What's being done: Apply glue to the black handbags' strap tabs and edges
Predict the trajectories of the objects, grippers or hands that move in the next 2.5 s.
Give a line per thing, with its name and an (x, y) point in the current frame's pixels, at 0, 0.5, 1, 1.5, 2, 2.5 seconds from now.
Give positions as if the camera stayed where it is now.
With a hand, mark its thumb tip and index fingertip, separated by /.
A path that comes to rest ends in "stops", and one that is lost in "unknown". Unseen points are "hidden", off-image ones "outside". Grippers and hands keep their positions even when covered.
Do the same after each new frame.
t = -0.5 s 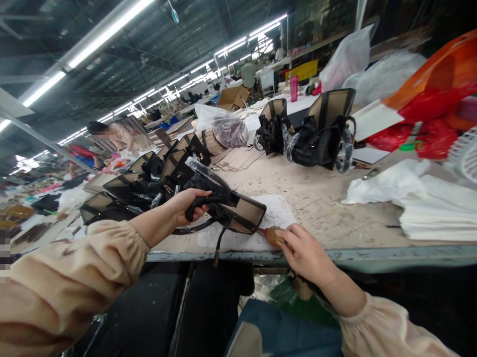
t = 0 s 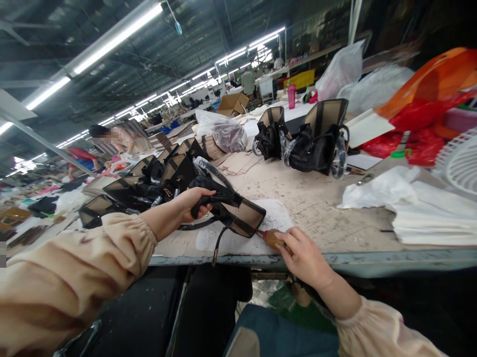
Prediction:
black and tan handbag: (237, 212) (243, 207) (249, 206) (249, 206) (253, 201) (257, 199)
small amber glue bottle with red nozzle: (273, 239) (276, 238) (288, 228) (289, 227) (292, 226) (292, 225)
left hand: (216, 194)/(213, 198) (225, 188)/(224, 192) (227, 186)/(225, 192) (229, 185)/(227, 191) (237, 178)/(236, 183) (241, 174)/(240, 179)
right hand: (282, 244)/(274, 237) (285, 241)/(277, 234) (294, 232)/(289, 224) (296, 231)/(291, 224) (299, 231)/(292, 222) (300, 228)/(294, 221)

